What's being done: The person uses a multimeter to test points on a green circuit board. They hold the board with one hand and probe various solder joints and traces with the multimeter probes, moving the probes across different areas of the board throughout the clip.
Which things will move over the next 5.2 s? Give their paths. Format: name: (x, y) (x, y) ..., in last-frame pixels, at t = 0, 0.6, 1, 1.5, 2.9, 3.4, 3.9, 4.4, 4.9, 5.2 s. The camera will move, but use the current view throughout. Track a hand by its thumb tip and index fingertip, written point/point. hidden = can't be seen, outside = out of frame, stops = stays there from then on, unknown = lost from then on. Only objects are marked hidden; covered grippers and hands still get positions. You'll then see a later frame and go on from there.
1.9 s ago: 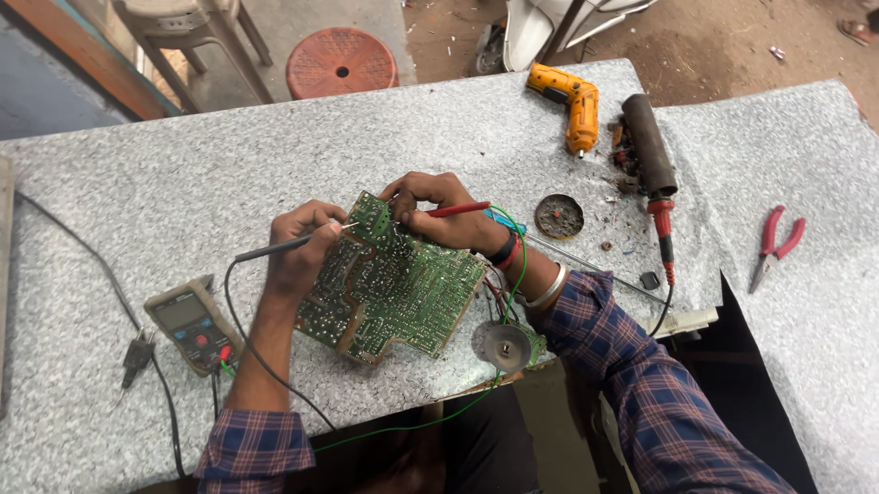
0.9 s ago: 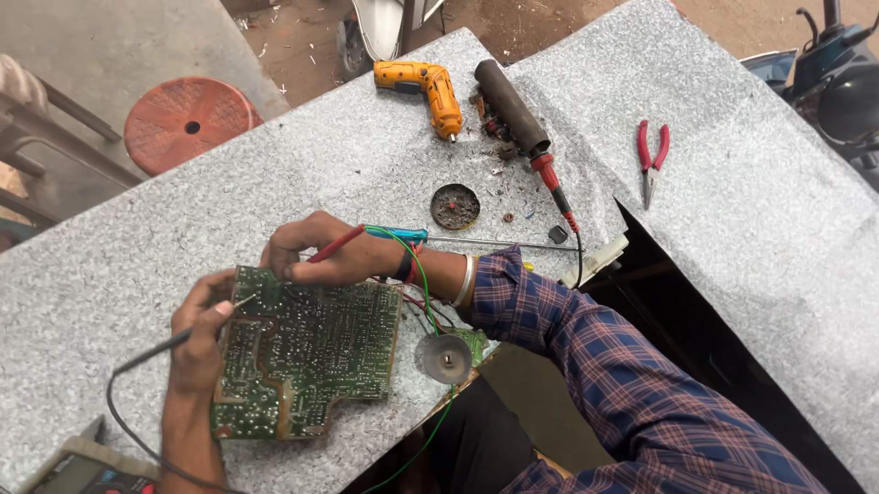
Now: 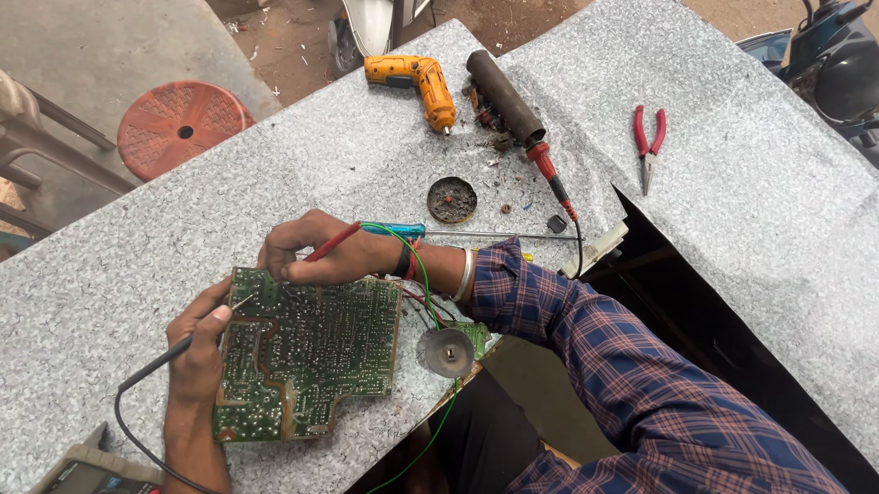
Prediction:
green circuit board: (305, 354) (316, 348) (318, 341) (318, 343) (314, 347) (320, 346) (307, 352) (306, 357) (310, 352) (310, 350)
black multimeter probe: (170, 353) (175, 356) (190, 348) (190, 348) (190, 350) (194, 344) (175, 351) stops
red multimeter probe: (325, 248) (331, 247) (341, 241) (342, 240) (316, 257) (320, 261) (306, 269) (301, 271) (307, 276) (310, 275)
left hand: (221, 312)/(239, 279) (228, 310)/(247, 277) (241, 304)/(260, 269) (241, 302)/(260, 267) (202, 306)/(203, 246) (226, 294)/(259, 264) (214, 298)/(240, 271) (216, 300)/(230, 269) (220, 299)/(239, 275) (219, 299)/(238, 274)
right hand: (287, 277)/(289, 275) (291, 275)/(295, 272) (301, 267)/(301, 267) (303, 267)/(305, 265) (273, 279)/(243, 262) (283, 298)/(253, 279) (275, 302)/(241, 285) (274, 302)/(239, 284) (283, 318)/(241, 296) (281, 315)/(246, 294)

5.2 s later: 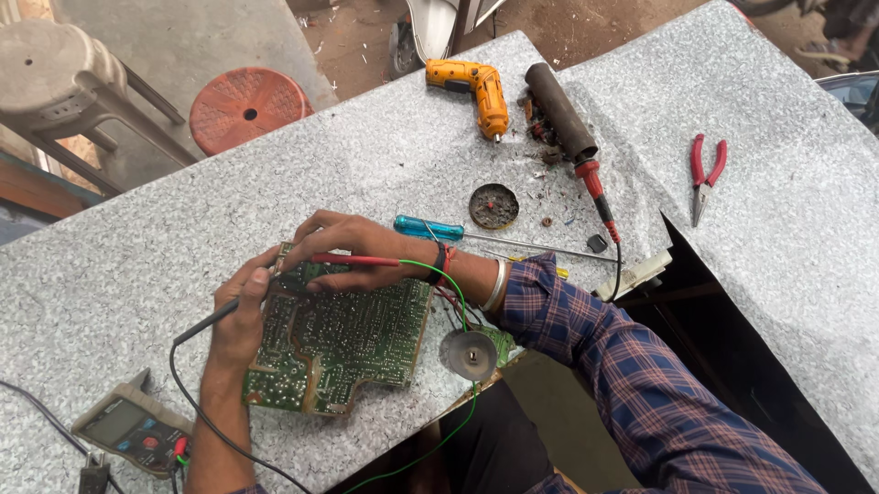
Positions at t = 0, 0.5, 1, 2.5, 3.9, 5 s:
left hand: (260, 270)/(280, 250) (258, 273)/(279, 251) (260, 275)/(281, 251) (270, 267)/(297, 243) (260, 268)/(284, 250) (261, 269)/(283, 250)

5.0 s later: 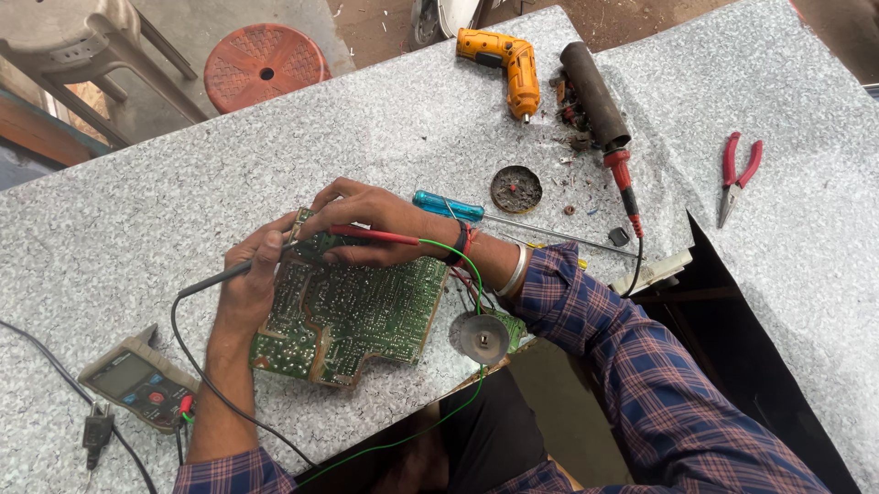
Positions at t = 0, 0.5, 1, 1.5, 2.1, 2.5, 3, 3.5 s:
black multimeter probe: (228, 273) (230, 274) (235, 271) (239, 271) (244, 269) (246, 271) (245, 265) (238, 264)
red multimeter probe: (367, 233) (369, 233) (371, 231) (372, 230) (373, 226) (372, 218) (387, 169) (393, 176)
left hand: (274, 235)/(296, 218) (278, 232)/(299, 216) (281, 228)/(305, 213) (286, 230)/(309, 212) (294, 232)/(312, 212) (293, 232)/(310, 211) (285, 222)/(307, 205) (267, 221)/(308, 206)
right hand: (330, 265)/(302, 237) (332, 264)/(302, 237) (333, 262)/(307, 236) (335, 258)/(308, 233) (333, 254)/(309, 233) (330, 242)/(309, 224) (348, 151)/(315, 152) (354, 185)/(350, 189)

